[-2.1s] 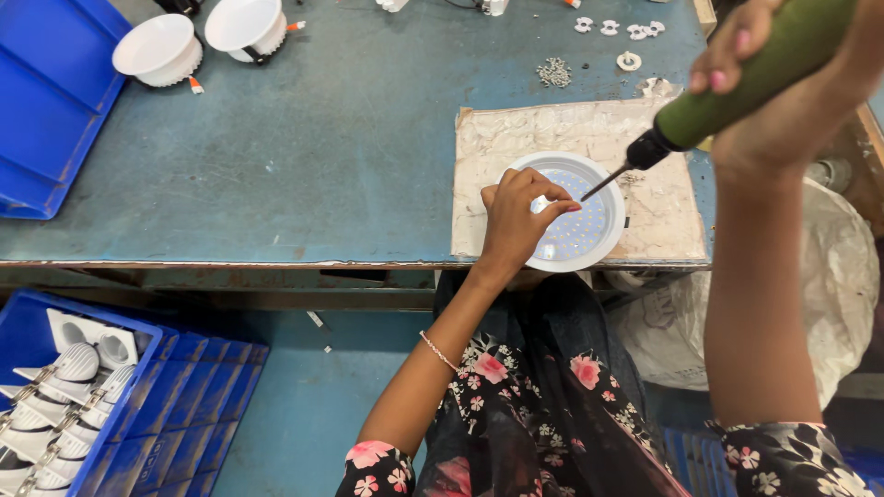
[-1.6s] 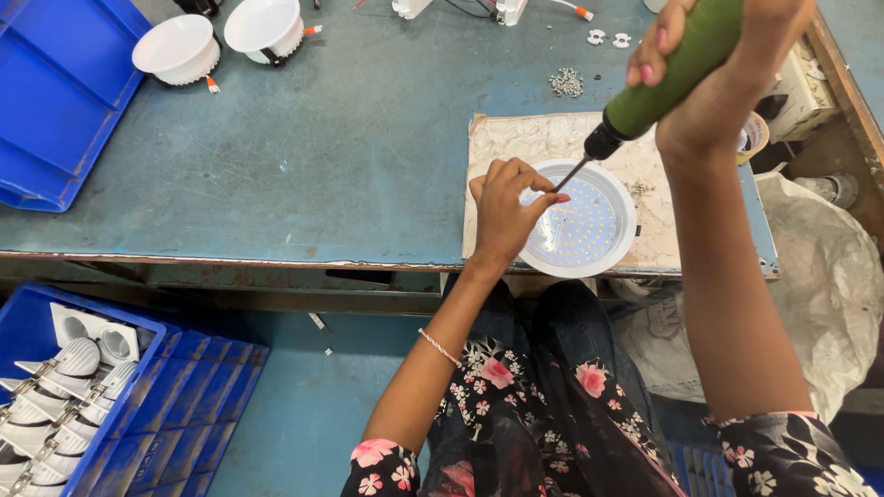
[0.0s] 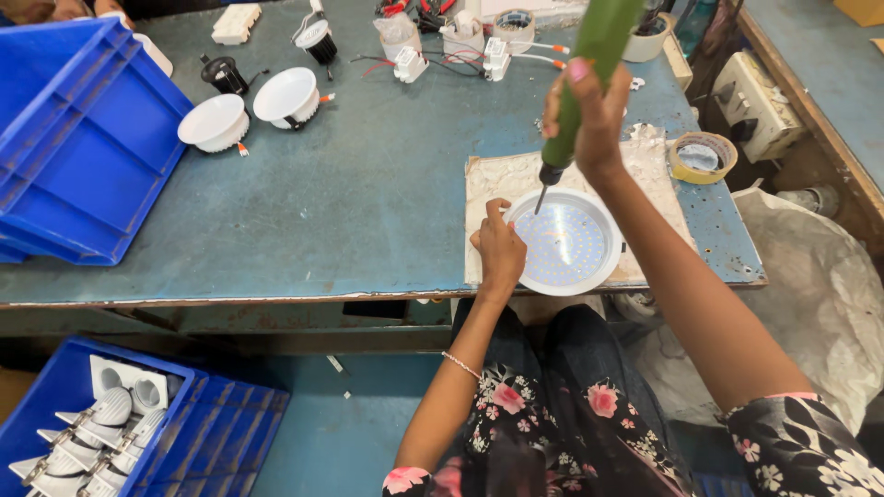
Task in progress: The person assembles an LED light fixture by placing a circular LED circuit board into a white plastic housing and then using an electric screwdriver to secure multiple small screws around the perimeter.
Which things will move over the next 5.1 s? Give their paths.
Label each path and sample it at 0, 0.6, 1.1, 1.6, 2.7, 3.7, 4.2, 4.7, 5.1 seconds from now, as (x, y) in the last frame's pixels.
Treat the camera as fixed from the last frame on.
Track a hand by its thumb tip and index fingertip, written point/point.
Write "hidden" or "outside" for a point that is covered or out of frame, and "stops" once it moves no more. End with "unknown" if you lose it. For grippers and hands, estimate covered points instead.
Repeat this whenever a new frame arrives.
green electric screwdriver: (583, 83) (864, 97) (823, 100) (798, 110) (835, 140) (659, 146) (653, 144) (601, 140) (588, 145)
small metal screw: hidden hidden hidden hidden hidden (542, 264) (536, 262) (516, 256) (515, 255)
left hand: (513, 226)/(507, 203) (629, 219)/(628, 216) (622, 197)/(629, 201) (619, 176)/(619, 176) (618, 195)/(618, 193) (541, 269)/(538, 264) (543, 267)/(535, 262) (515, 272)/(525, 261) (513, 265)/(516, 250)
right hand: (583, 62)/(568, 83) outside/(854, 86) outside/(820, 83) outside/(806, 94) outside/(834, 124) (738, 123)/(659, 128) (714, 126)/(649, 127) (589, 150)/(571, 153) (567, 158)/(557, 163)

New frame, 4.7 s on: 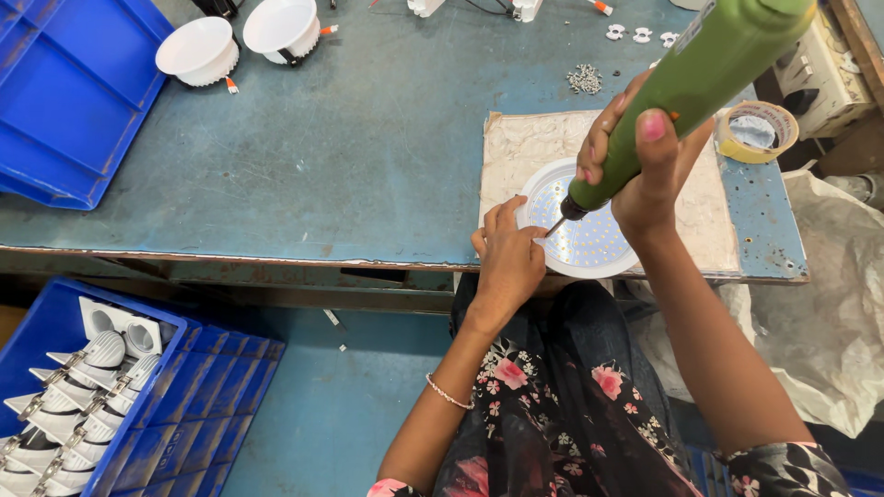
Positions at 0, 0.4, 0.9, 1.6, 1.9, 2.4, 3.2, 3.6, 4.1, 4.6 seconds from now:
green electric screwdriver: (670, 104) (651, 109) (590, 138) (814, 98) outside outside outside (852, 160) (831, 161) (791, 159)
left hand: (533, 248)/(546, 235) (533, 239)/(538, 223) (535, 186)/(525, 186) (535, 188)/(520, 194) (620, 160)/(616, 158) (667, 192)/(673, 186) (621, 244)/(605, 228) (614, 250)/(598, 228) (613, 248)/(606, 220) (589, 269)/(616, 237)
right hand: (655, 116)/(625, 118) (624, 124)/(606, 129) (532, 169)/(546, 162) (829, 63)/(800, 68) outside outside outside outside/(869, 127) outside/(850, 123) (740, 153)/(752, 148)

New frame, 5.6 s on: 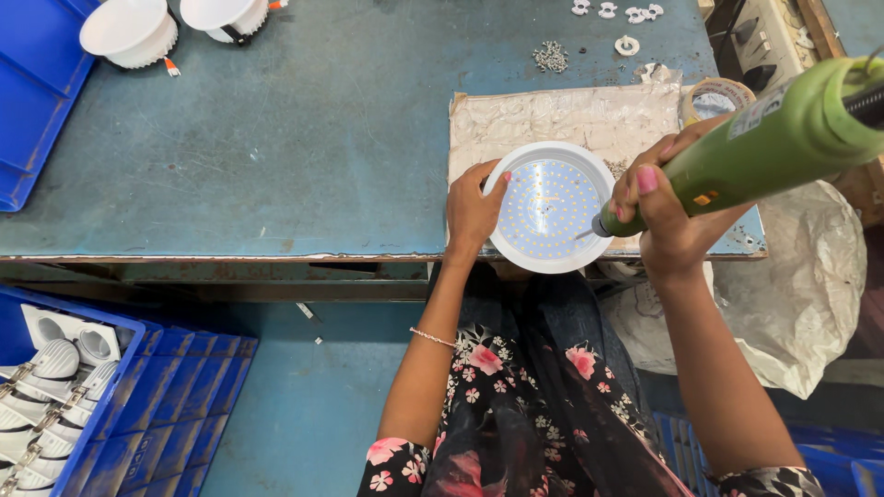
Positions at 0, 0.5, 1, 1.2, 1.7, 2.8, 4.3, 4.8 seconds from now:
green electric screwdriver: (725, 166) (726, 164) (715, 169) (710, 177) (737, 144) (723, 64) (612, 37) (592, 63)
right hand: (646, 166)/(676, 159) (658, 162)/(683, 156) (639, 170)/(667, 165) (639, 179)/(665, 171) (673, 141)/(694, 127) (677, 38)/(681, 71) (565, 37)/(583, 46) (539, 79)/(557, 63)

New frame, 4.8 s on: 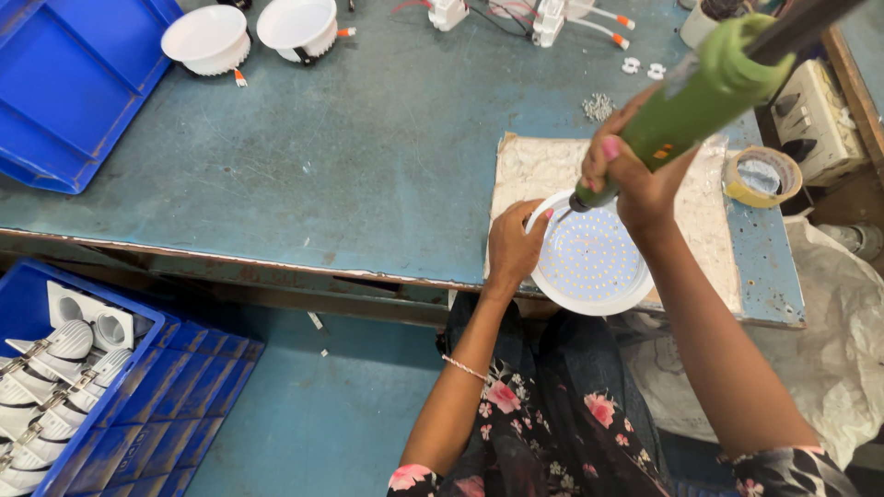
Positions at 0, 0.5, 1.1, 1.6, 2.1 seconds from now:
green electric screwdriver: (663, 127) (681, 107) (722, 197) (719, 196) (660, 228)
right hand: (609, 137)/(626, 122) (629, 112)/(645, 103) (667, 205)/(672, 191) (663, 195)/(672, 190) (603, 207)/(628, 211)

